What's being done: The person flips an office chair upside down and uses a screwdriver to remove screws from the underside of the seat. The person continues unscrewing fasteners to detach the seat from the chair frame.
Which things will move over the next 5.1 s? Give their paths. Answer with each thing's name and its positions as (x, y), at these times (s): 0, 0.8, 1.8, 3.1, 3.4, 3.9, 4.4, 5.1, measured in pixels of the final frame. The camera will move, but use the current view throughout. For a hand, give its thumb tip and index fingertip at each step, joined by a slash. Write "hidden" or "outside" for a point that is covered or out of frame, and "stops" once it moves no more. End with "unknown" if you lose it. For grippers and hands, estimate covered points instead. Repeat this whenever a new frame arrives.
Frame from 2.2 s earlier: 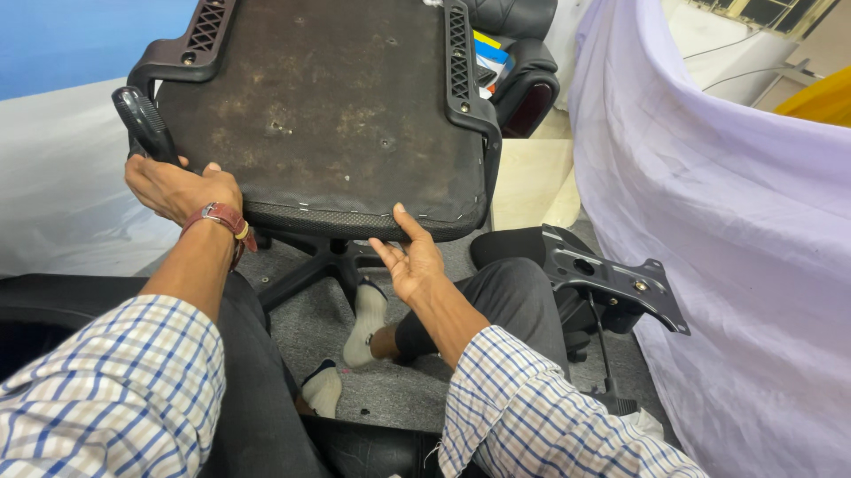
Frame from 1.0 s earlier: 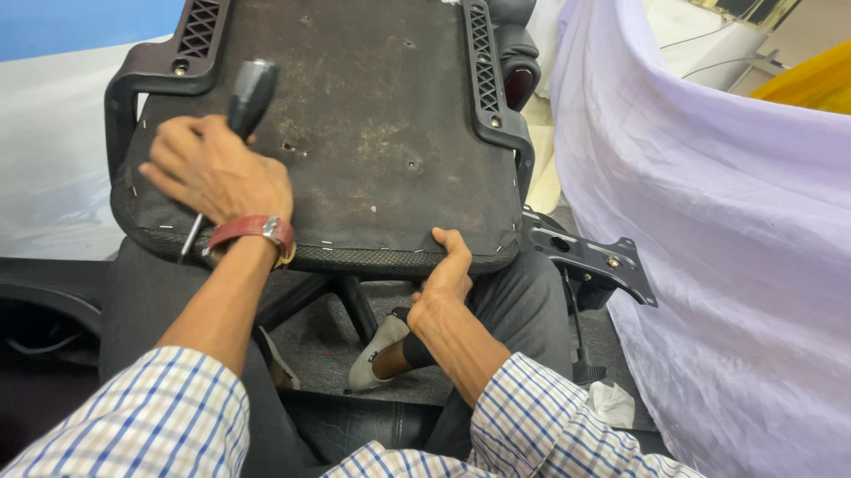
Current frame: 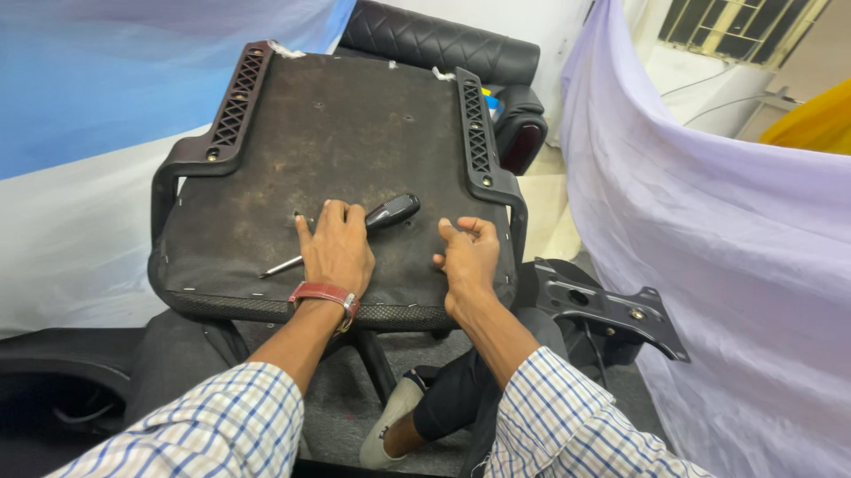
black-handled screwdriver: (372, 220) (374, 227) (374, 227) (383, 233) (382, 232) (382, 228) (380, 230) (384, 234)
left hand: (357, 232)/(360, 218) (357, 235)/(360, 226) (357, 238)/(361, 229) (365, 244)/(369, 229) (364, 244)/(369, 228) (364, 241)/(368, 226) (362, 241)/(369, 223) (365, 247)/(370, 225)
right hand: (445, 223)/(459, 222) (436, 229)/(447, 231) (434, 232)/(447, 237) (444, 234)/(455, 239) (444, 233)/(455, 238) (445, 231)/(455, 238) (430, 230)/(439, 234) (429, 237)/(439, 241)

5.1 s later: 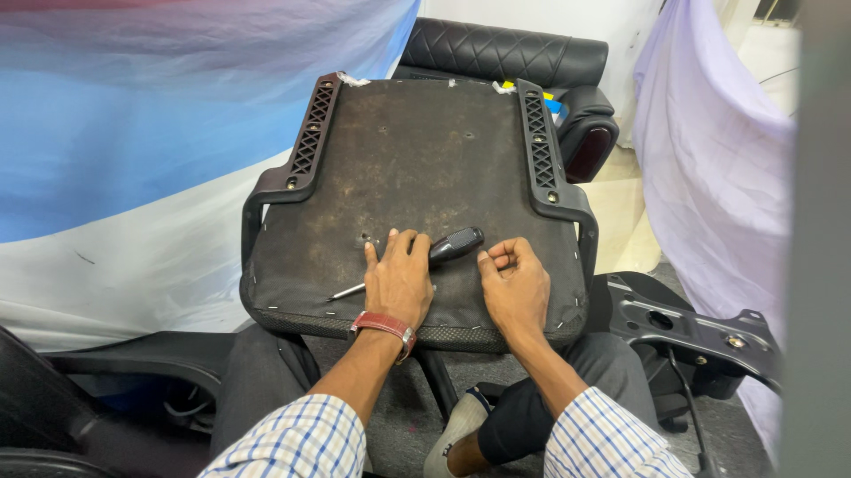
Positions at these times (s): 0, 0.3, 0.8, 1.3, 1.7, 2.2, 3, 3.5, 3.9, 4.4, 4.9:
black-handled screwdriver: (436, 252) (433, 250) (433, 252) (434, 251) (429, 250) (429, 250) (426, 250) (423, 245) (444, 241) (513, 188) (578, 163)
left hand: (419, 266)/(423, 244) (416, 262)/(422, 243) (417, 271)/(421, 243) (416, 265)/(422, 243) (413, 267)/(418, 244) (410, 263)/(417, 242) (407, 262)/(414, 242) (407, 260)/(413, 239) (422, 254)/(430, 231) (492, 205)/(501, 182) (573, 191)/(560, 137)
right hand: (482, 255)/(492, 259) (480, 255)/(490, 259) (476, 256)/(487, 260) (478, 258)/(488, 262) (475, 262)/(484, 264) (475, 261)/(484, 264) (474, 262)/(483, 265) (472, 257)/(482, 260) (488, 237)/(496, 231) (513, 190)/(544, 169) (598, 164)/(655, 124)

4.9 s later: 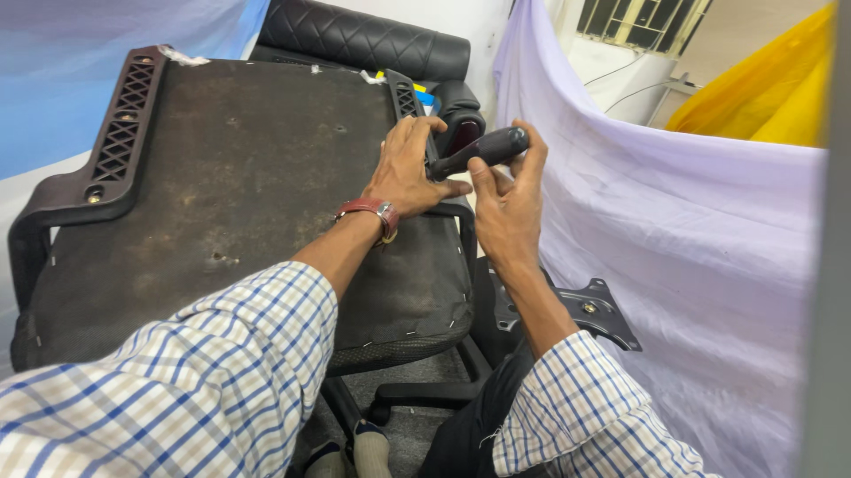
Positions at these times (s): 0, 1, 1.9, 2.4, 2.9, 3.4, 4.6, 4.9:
black-handled screwdriver: (459, 161) (484, 148) (469, 139) (465, 135) (473, 139) (475, 144) (461, 128) (455, 126)
left hand: (457, 188)/(440, 134) (437, 211)/(442, 183) (444, 186)/(448, 182) (441, 186)/(444, 181) (445, 189)/(447, 179) (449, 189)/(447, 180) (445, 181)/(445, 174) (443, 179)/(443, 173)
right hand: (477, 162)/(522, 123) (491, 137)/(535, 84) (456, 128)/(504, 97) (457, 125)/(490, 87) (461, 97)/(493, 84) (464, 85)/(489, 95) (449, 95)/(488, 71) (445, 97)/(494, 83)

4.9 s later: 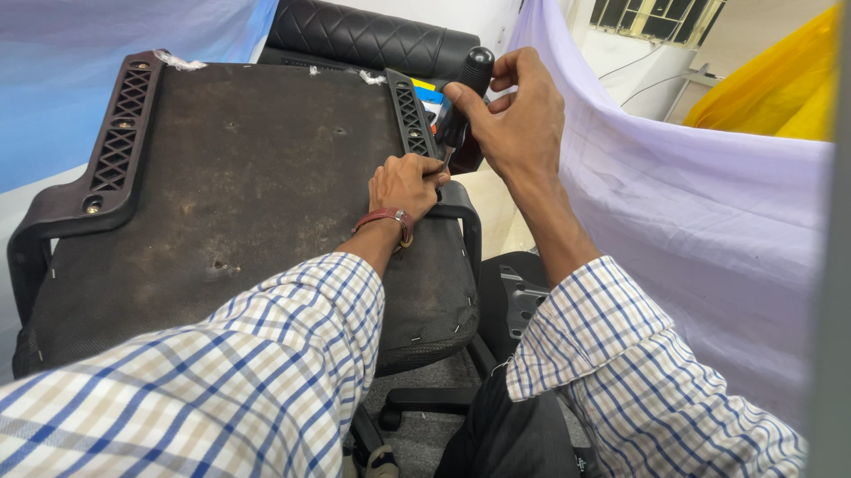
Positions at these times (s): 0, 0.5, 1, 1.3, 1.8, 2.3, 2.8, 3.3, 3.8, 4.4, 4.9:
black-handled screwdriver: (456, 122) (460, 120) (467, 119) (456, 123) (468, 130) (469, 120) (472, 128) (473, 122) (470, 116) stops
left hand: (445, 177)/(445, 172) (449, 177)/(454, 168) (455, 184)/(446, 173) (455, 175)/(456, 169) (459, 182)/(443, 174) (451, 174)/(456, 167) (455, 170)/(462, 153) (459, 176)/(451, 163) (464, 173)/(461, 161) (461, 164)/(467, 153) (459, 170)/(458, 156)
right hand: (445, 92)/(494, 77) (468, 90)/(490, 35) (466, 87)/(497, 43) (458, 95)/(482, 40) (469, 108)/(502, 57) (452, 107)/(501, 48) (460, 99)/(495, 51) (455, 97)/(506, 47) (479, 83)/(506, 28) (483, 86)/(508, 34) (475, 85)/(506, 36)

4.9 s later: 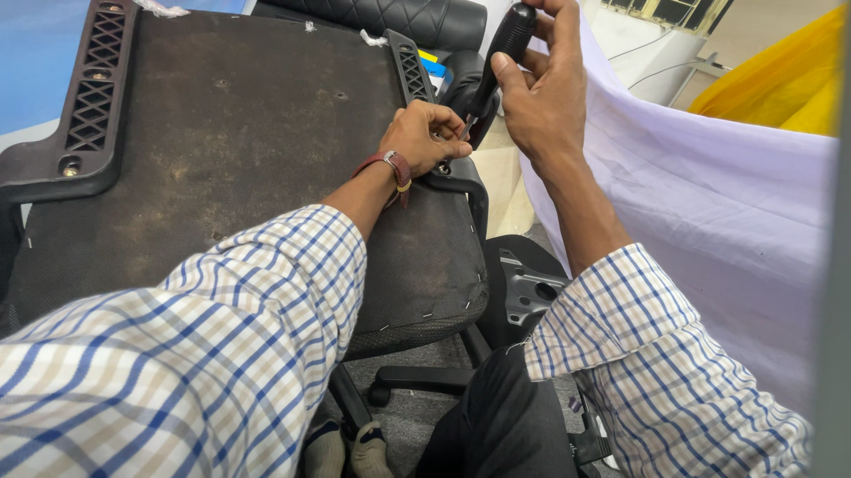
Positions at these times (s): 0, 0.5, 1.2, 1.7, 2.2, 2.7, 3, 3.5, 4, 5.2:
black-handled screwdriver: (485, 88) (486, 93) (486, 94) (495, 103) (482, 93) stops
left hand: (467, 150)/(466, 135) (462, 151)/(465, 137) (458, 150)/(465, 141) (456, 163)/(452, 146) (454, 155)/(457, 140) (459, 154)/(461, 139) (459, 150)/(465, 135) (460, 155)/(459, 137) (459, 153)/(454, 136) (465, 156)/(471, 143)

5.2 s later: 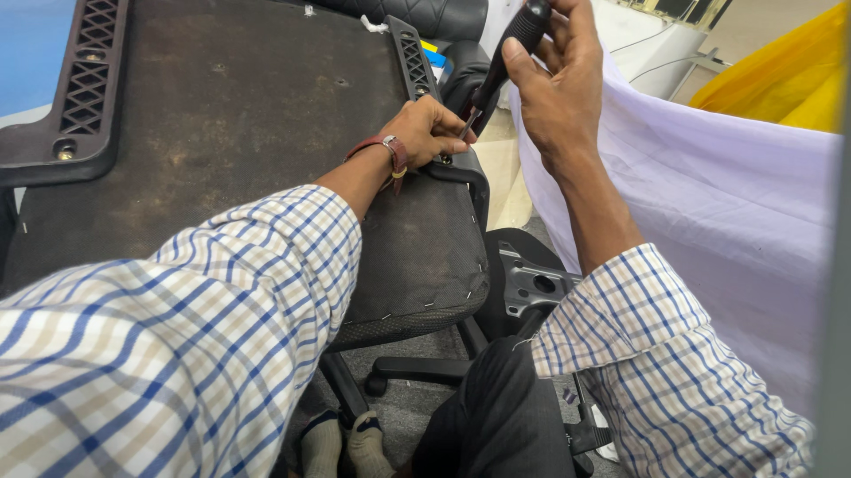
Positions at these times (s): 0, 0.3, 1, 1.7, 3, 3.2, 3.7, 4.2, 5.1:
black-handled screwdriver: (491, 82) (493, 93) (491, 91) (486, 86) (491, 90) (492, 90) (492, 97) (469, 85) (494, 95)
left hand: (465, 150)/(472, 137) (460, 154)/(453, 138) (457, 157)/(461, 137) (454, 150)/(465, 141) (454, 148)/(467, 144) (455, 152)/(460, 137) (455, 159)/(467, 144) (454, 154)/(454, 146) (454, 171)/(439, 159)
right hand: (500, 45)/outside (484, 55)/(538, 1) (502, 54)/(558, 0) (499, 52)/outside (512, 51)/(546, 11) (516, 47)/outside (507, 49)/(540, 9) (494, 71)/(525, 12) (511, 80)/(549, 15)

